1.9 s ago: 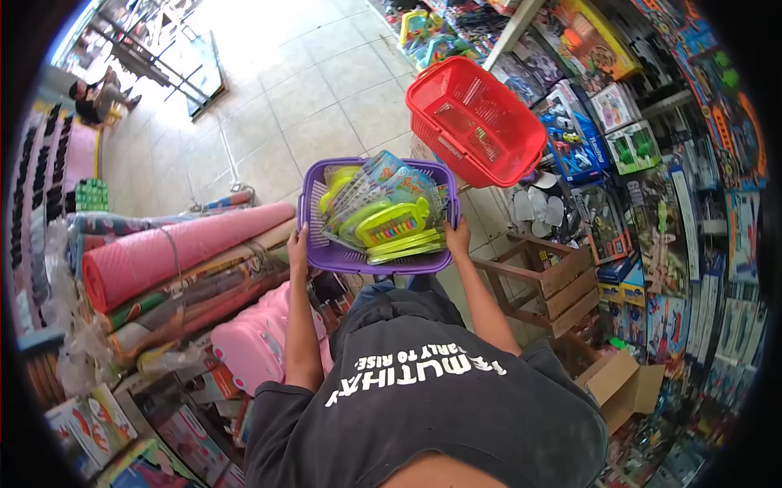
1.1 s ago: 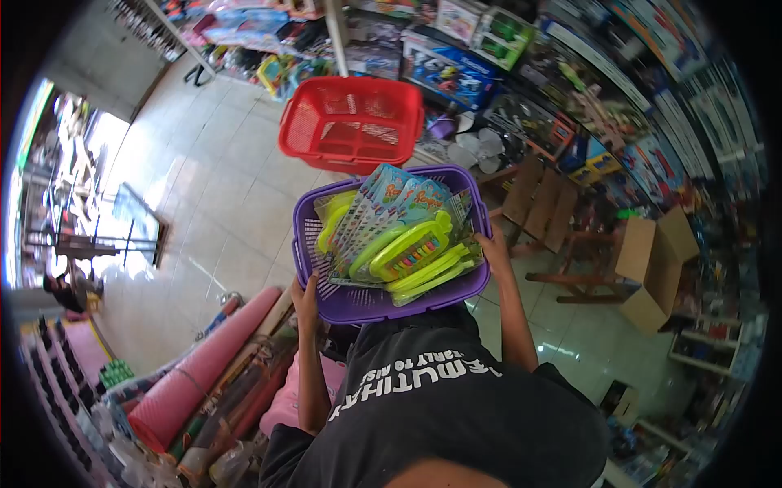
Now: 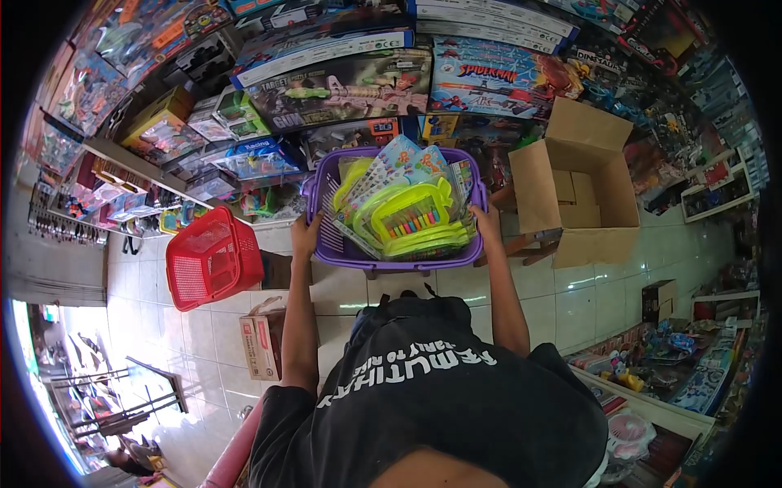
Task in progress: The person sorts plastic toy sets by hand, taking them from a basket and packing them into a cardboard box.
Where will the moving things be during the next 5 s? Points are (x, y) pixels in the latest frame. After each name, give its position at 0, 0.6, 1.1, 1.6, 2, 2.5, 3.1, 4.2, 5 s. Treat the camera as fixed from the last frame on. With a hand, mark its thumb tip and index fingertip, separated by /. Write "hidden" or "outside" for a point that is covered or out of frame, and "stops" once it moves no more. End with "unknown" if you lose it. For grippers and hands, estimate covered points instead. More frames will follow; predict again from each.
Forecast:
bagged green apple abacus: (407, 217) (407, 217) (409, 210) (398, 197) (378, 210) (330, 217) (316, 198) (357, 189) (344, 192)
bagged yellow-green apple abacus: hidden hidden hidden hidden (430, 217) (415, 214) (406, 219) (393, 205) (363, 209)
left hand: (321, 212)/(316, 219) (352, 221)/(344, 211) (411, 248)/(407, 227) (396, 232)/(395, 215) (347, 225)/(347, 221) (311, 236)/(310, 228) (306, 226)/(305, 215) (344, 229)/(344, 209) (342, 218)/(344, 207)
right hand: (471, 207)/(471, 204) (462, 215)/(475, 203) (437, 250)/(433, 239) (418, 218)/(416, 207) (460, 211)/(464, 204) (444, 235)/(442, 226) (448, 219)/(447, 209) (455, 173)/(440, 179) (394, 186)/(413, 191)

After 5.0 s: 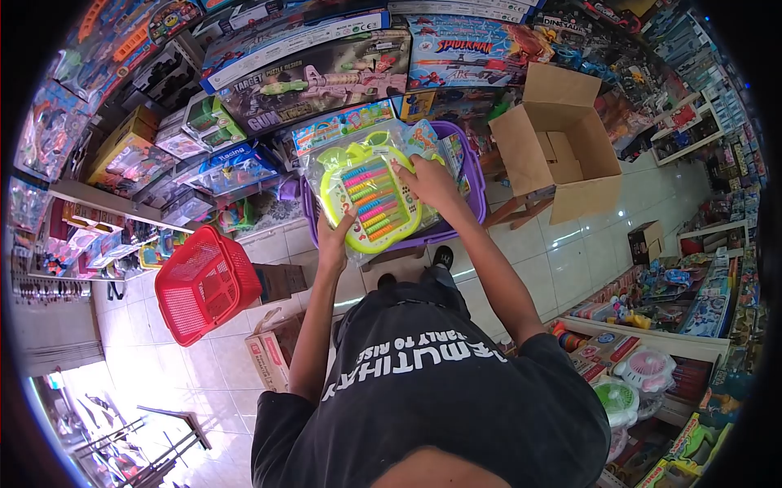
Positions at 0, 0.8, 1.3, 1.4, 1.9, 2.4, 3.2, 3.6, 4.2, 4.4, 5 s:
bagged green apple abacus: (342, 183) (472, 176) (532, 177) (541, 177) (509, 137) (510, 128) (563, 139) (584, 138) (577, 146) (574, 153) (562, 164)
bagged yellow-green apple abacus: (371, 195) (470, 188) (587, 190) (600, 191) (580, 145) (532, 165) (539, 165) stops
left hand: (351, 209)/(348, 197) (434, 192)/(434, 185) (528, 181)/(526, 176) (532, 179)/(529, 174) (499, 140)/(490, 137) (502, 131)/(493, 129) (558, 143)/(551, 141) (575, 137)/(562, 130) (579, 143)/(573, 140) (575, 146)/(568, 145) (558, 169)/(543, 163)
right hand: (396, 167)/(413, 171) (507, 197)/(512, 181) (602, 203)/(602, 196) (614, 204)/(613, 197) (593, 153)/(590, 147) (545, 163)/(536, 159) (561, 145)/(551, 152) (599, 140)/(588, 141) (583, 153)/(579, 139) (578, 147)/(577, 138) (568, 163)/(572, 150)

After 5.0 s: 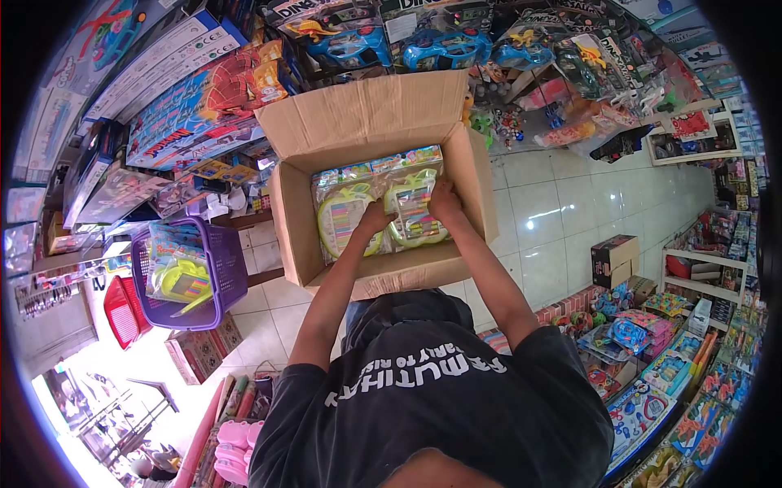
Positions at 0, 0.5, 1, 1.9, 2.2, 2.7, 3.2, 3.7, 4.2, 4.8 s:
bagged yellow-green apple abacus: (182, 278) (182, 278) (182, 278) (182, 278) (182, 278) (182, 278) (186, 284) (183, 290) (160, 296) (144, 333)
left hand: (399, 217)/(384, 203) (383, 235)/(385, 203) (385, 232)/(382, 201) (331, 333)/(335, 333) (305, 351)/(309, 347) (242, 359)/(244, 352) (180, 320)/(169, 313) (168, 321)/(162, 312) (148, 322)/(142, 308) (120, 344)/(133, 335)
right hand: (429, 202)/(442, 179) (419, 217)/(417, 188) (416, 212)/(421, 186) (422, 305)/(428, 307) (358, 310)/(368, 306) (250, 328)/(254, 325) (217, 304)/(208, 289) (203, 302)/(201, 294) (161, 314)/(162, 300) (145, 337)/(138, 332)

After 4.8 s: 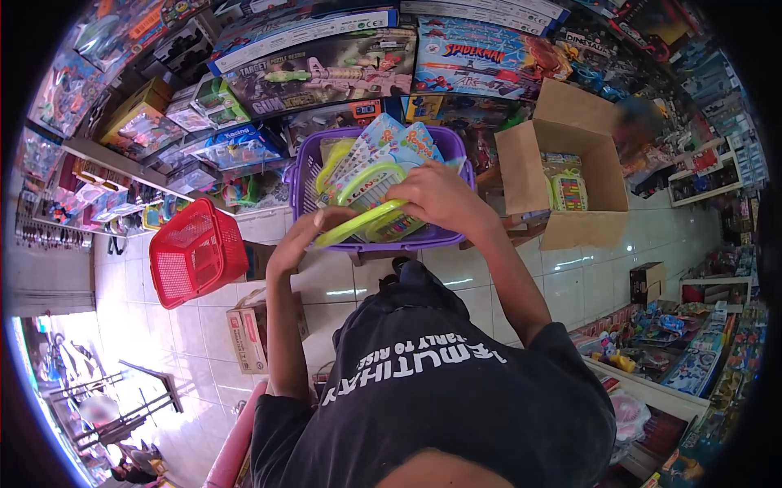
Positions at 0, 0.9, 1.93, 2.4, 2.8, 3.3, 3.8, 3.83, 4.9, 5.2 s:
bagged yellow-green apple abacus: (360, 222) (319, 193) (330, 170) (347, 168) (340, 170) (348, 181) (453, 167) (469, 160) (518, 149) (516, 140)
bagged yellow-green apple abacus: (369, 187) (369, 187) (416, 201) (370, 186) (363, 192) (401, 191) (523, 182) (545, 177) (549, 180) (539, 186)
left hand: (327, 216)/(350, 216) (304, 218)/(305, 204) (326, 213)/(318, 197) (341, 220)/(341, 206) (351, 220)/(340, 206) (353, 209)/(351, 193) (449, 176)/(450, 171) (459, 172)/(459, 167) (516, 159)/(510, 156) (512, 148)/(507, 147)
right hand: (407, 210)/(393, 201) (437, 192)/(435, 175) (424, 158)/(422, 156) (414, 129)/(408, 127) (411, 130)/(403, 130) (436, 181)/(443, 161) (548, 186)/(545, 180) (560, 186)/(557, 180) (554, 183)/(551, 178) (546, 194)/(549, 190)

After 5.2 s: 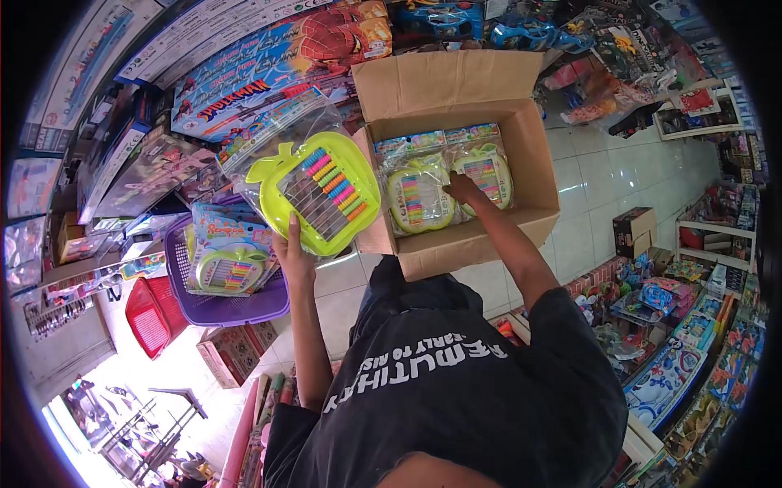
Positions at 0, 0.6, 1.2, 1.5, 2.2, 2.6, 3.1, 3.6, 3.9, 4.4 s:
bagged yellow-green apple abacus: (315, 189) (368, 186) (508, 166) (485, 168) (474, 176) stops
left hand: (293, 219)/(297, 211) (345, 217)/(346, 207) (494, 185)/(477, 162) (494, 178)/(477, 165) (456, 176)/(441, 168) (457, 179)/(443, 167) (454, 202)/(452, 177) (462, 200)/(454, 173) (471, 271)/(476, 266) (404, 308)/(403, 306)
right hand: (443, 190)/(451, 181) (438, 177)/(441, 177) (528, 176)/(518, 158) (496, 201)/(492, 175) (482, 173)/(495, 144) (485, 178)/(496, 150) (487, 182)/(484, 156) (490, 179)/(491, 161) (539, 232)/(524, 231) (499, 273)/(500, 274)

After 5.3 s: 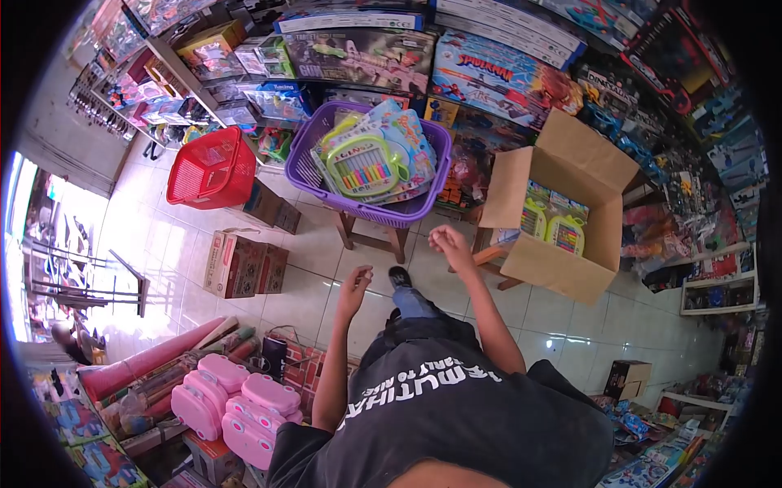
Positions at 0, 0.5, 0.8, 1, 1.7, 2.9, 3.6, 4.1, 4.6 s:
bagged yellow-green apple abacus: (341, 128) (341, 128) (341, 128) (341, 128) (341, 128) (346, 124) (305, 84) (284, 129) (281, 146)
stack of blue-carded toy packs: (376, 156) (376, 146) (374, 141) (369, 135) (350, 121) (303, 81) stops
left hand: (368, 276)/(370, 268) (351, 152)/(345, 129) (351, 150)/(344, 129) (345, 154)/(339, 140) (342, 159)/(345, 140) (324, 123)/(324, 117) (265, 99)/(269, 94) (247, 113)/(273, 117) (254, 135)/(264, 134)
right hand: (436, 234)/(432, 236) (414, 142)/(426, 127) (407, 141)/(411, 136) (395, 141)/(395, 136) (381, 108)/(387, 111) (375, 127)/(380, 117) (334, 98)/(343, 98) (307, 119)/(312, 110) (351, 120)/(351, 113)

